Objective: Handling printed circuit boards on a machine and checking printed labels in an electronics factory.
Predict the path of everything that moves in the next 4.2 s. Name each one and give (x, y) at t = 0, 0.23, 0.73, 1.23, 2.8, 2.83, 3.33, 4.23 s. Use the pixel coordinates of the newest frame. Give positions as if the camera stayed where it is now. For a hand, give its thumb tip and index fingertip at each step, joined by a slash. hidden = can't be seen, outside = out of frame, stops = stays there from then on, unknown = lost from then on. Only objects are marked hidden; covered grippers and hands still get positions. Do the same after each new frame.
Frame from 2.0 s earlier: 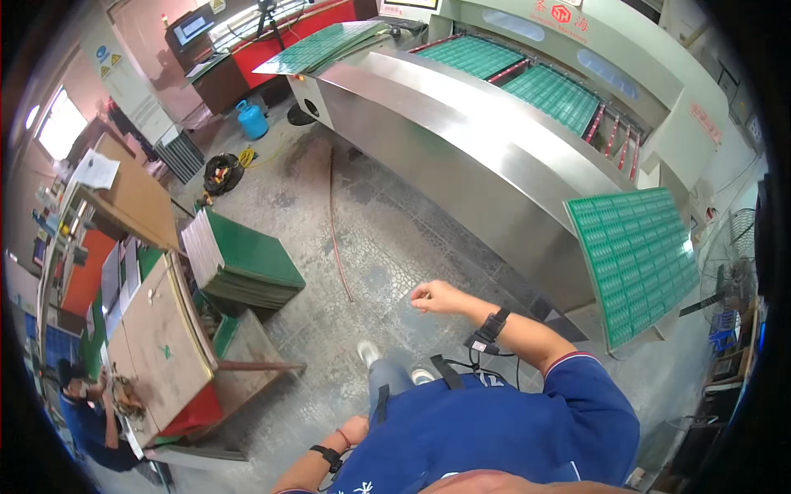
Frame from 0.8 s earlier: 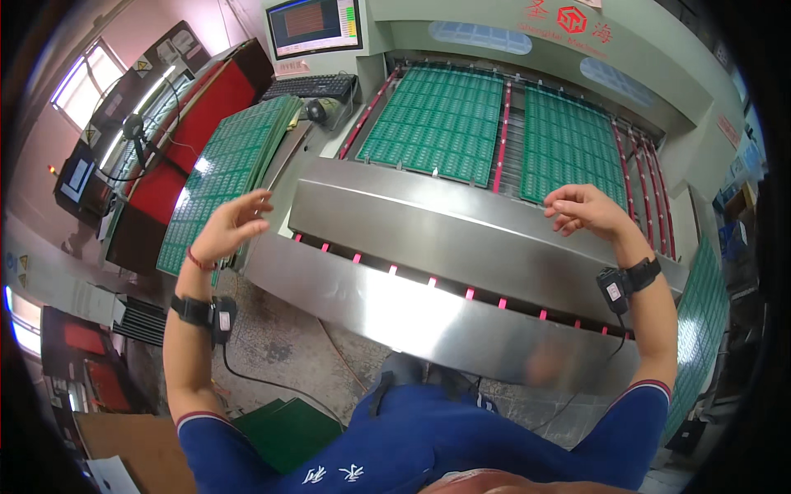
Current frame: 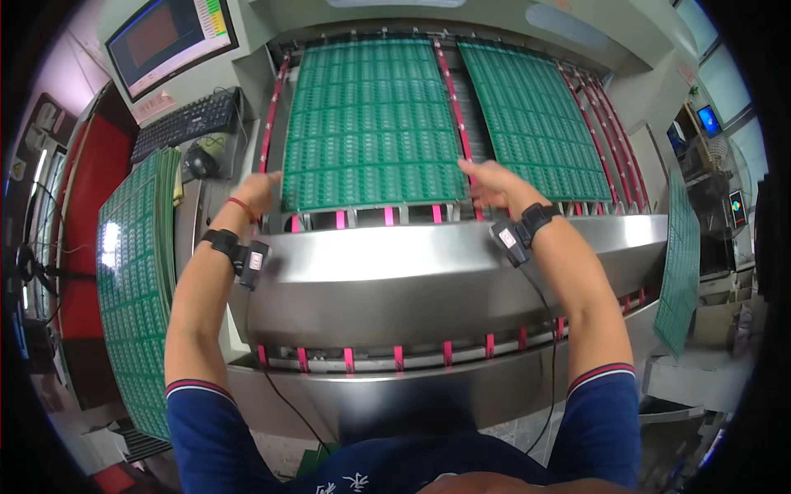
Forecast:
green circuit board panel: (371, 121) (371, 117) (388, 111) (514, 123) (539, 127) (540, 128) (600, 157) (648, 324)
left hand: (277, 176)/(276, 180) (290, 186)/(286, 194) (289, 187)/(291, 188) (421, 180)/(420, 183) (490, 185)/(483, 189) (491, 181)/(486, 187) (583, 202)/(583, 208) (600, 261)/(601, 256)
right hand: (459, 162)/(472, 173) (458, 167)/(471, 177) (504, 144)/(503, 149) (602, 170)/(602, 177) (597, 184)/(598, 188) (597, 184)/(598, 187) (646, 196)/(633, 191) (675, 371)/(677, 352)

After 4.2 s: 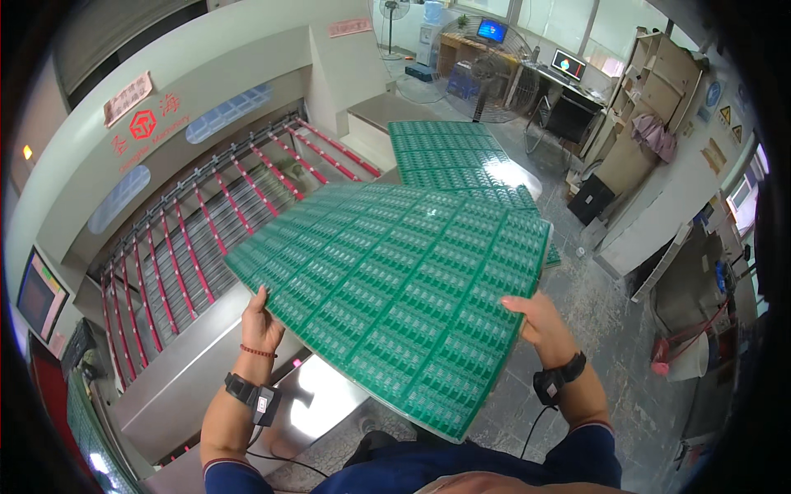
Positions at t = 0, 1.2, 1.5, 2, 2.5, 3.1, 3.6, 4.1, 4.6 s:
green circuit board panel: (402, 287) (460, 187) stops
green circuit board panel: (89, 442) (89, 442) (89, 442) (89, 442) (89, 442) (128, 474) (131, 472) (138, 471) (149, 447)
left hand: (262, 287)/(273, 277) (311, 411)/(304, 402) outside outside outside unknown
right hand: (507, 301)/(497, 273) (518, 238)/(516, 250) (494, 259)/(498, 273) outside outside outside outside outside outside

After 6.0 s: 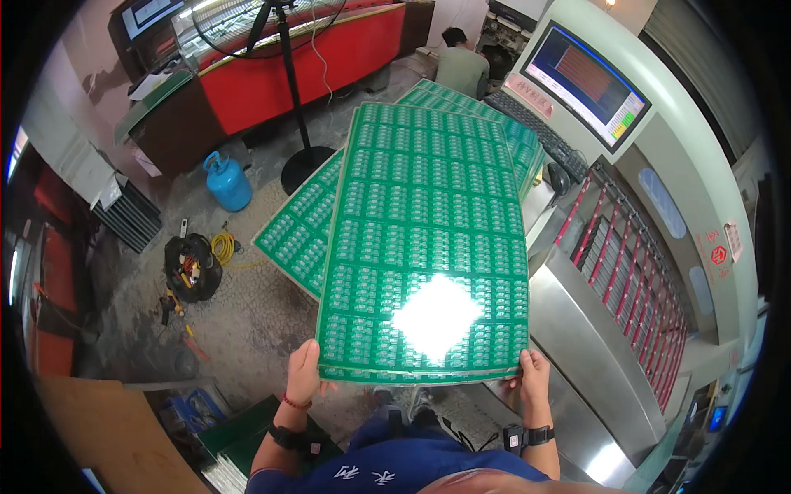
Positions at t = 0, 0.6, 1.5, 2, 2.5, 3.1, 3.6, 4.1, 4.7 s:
green circuit board panel: (428, 232) (431, 256) (558, 357) (599, 356) (609, 290) (612, 246) (612, 239) (613, 239) (610, 247)
green circuit board panel: (425, 249) (430, 275) (550, 368) (599, 369) (616, 302) (622, 256) (619, 250) (617, 250) (611, 257)
left hand: (315, 345)/(331, 351) (322, 370)/(335, 373) (450, 462)/(451, 447) (525, 402)/(521, 394) (575, 283)/(563, 282) (583, 230)/(572, 233) (572, 234)/(564, 232) (573, 243)/(562, 238) (571, 252)/(560, 241)
right hand: (523, 351)/(515, 350) (529, 368)/(519, 377) (582, 445)/(575, 446) (600, 448)/(590, 454) (617, 389)/(605, 401) (633, 331)/(631, 333) (632, 316)/(631, 322) (630, 314)/(627, 318) (631, 322)/(629, 316)

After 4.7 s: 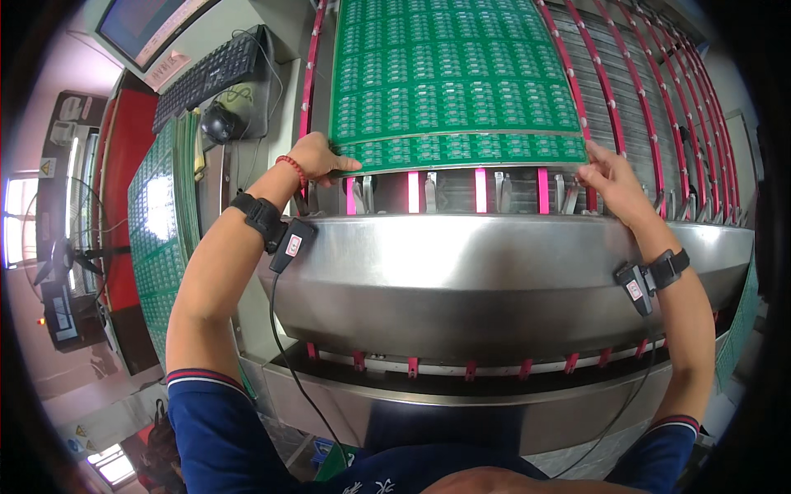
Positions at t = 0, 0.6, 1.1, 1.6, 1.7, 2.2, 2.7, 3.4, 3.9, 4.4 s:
green circuit board panel: (451, 82) (452, 82) (456, 84) (456, 89) (457, 88) (451, 88) (452, 82) (454, 86) (453, 76) (447, 58)
left hand: (359, 167)/(337, 167) (361, 175)/(335, 168) (418, 173)/(418, 107) (418, 175)/(426, 110) (420, 174)/(428, 109) (422, 175)/(427, 107) (420, 175)/(427, 106) (419, 176)/(429, 106) (414, 171)/(425, 115) (333, 351)/(321, 287)
right hand: (583, 167)/(578, 147) (580, 169)/(582, 148) (573, 169)/(574, 169) (573, 169)/(577, 181) (572, 168)/(574, 179) (565, 170)/(524, 161) (591, 164)/(552, 160) (619, 185)/(578, 189) (570, 139)/(571, 141) (566, 132)/(580, 132)

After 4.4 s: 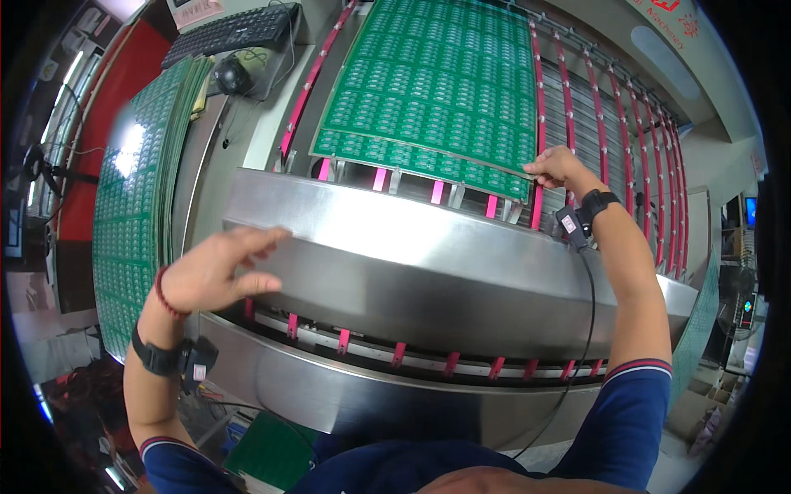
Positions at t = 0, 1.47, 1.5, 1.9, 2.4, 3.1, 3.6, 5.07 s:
green circuit board panel: (439, 77) (597, 140) (596, 140) (602, 149) (605, 158) (609, 167) (610, 169) (606, 159)
left hand: (281, 290)/(284, 230) (574, 195)/(553, 177) (572, 191)/(551, 176) (552, 191)/(539, 188) (552, 199)/(540, 201) (566, 211)/(543, 204) (568, 212)/(546, 206) (574, 209)/(590, 221)
right hand: (526, 166)/(538, 169) (655, 222)/(652, 221) (654, 222)/(651, 222) (650, 225)/(648, 225) (656, 226)/(655, 227) (658, 231)/(658, 234) stops

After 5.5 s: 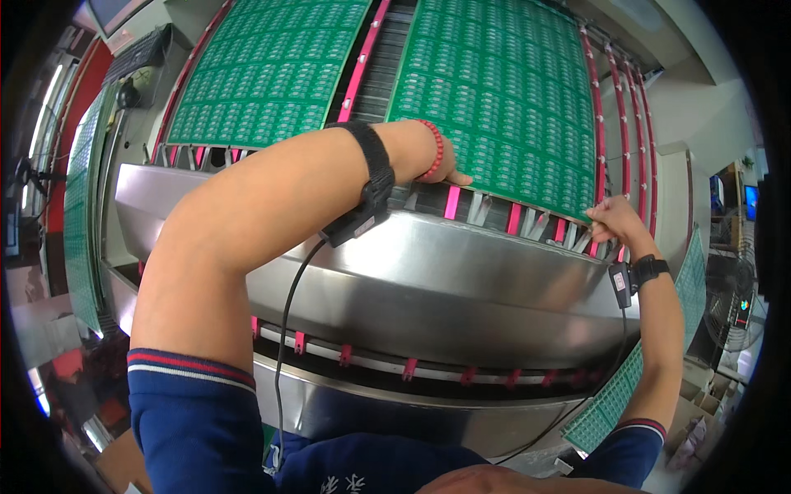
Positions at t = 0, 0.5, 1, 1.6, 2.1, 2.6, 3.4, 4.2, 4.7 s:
green circuit board panel: (497, 105) (498, 106) (499, 106) (502, 77) stops
left hand: (421, 162)/(456, 175) (414, 164)/(459, 176) (414, 168)/(458, 178) (391, 159)/(459, 153) (194, 385)/(204, 369) (156, 351)/(159, 343) (124, 289)/(126, 284) (139, 293)/(128, 293) (180, 298)/(192, 297)
right hand: (590, 209)/(594, 218) (541, 209)/(552, 196) (577, 217)/(580, 206) (625, 212)/(627, 208) (494, 470)/(487, 455) (477, 430)/(476, 433) (487, 425)/(470, 433) (488, 425)/(469, 440) (481, 429)/(461, 437)

